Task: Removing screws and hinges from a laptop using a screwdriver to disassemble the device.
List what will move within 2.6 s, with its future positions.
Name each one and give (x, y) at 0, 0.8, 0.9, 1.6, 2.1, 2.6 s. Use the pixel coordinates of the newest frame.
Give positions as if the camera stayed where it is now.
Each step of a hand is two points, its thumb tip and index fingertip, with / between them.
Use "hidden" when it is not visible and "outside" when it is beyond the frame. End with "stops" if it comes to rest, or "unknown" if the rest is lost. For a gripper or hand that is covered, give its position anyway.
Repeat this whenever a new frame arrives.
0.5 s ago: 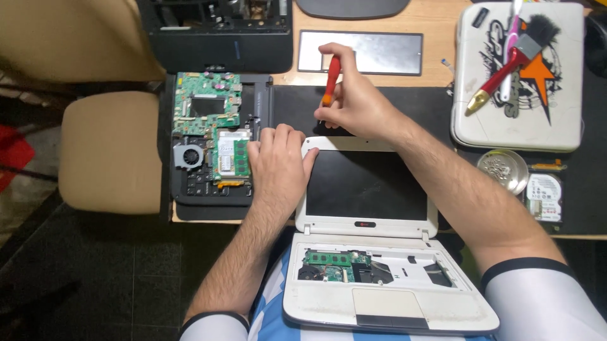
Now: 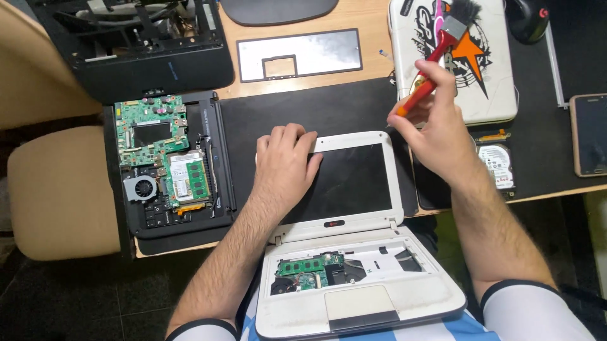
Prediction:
red and orange screwdriver: (415, 98) (400, 105) (400, 106) (392, 110) (390, 103) (389, 97)
left hand: (318, 156)/(314, 139) (309, 165)/(304, 144) (308, 168)/(302, 145) (305, 173)/(296, 149) stops
right hand: (393, 119)/(417, 65) (382, 123)/(403, 80) (381, 123)/(400, 83) (377, 124)/(390, 91) (379, 122)/(391, 82) (375, 118)/(385, 76)

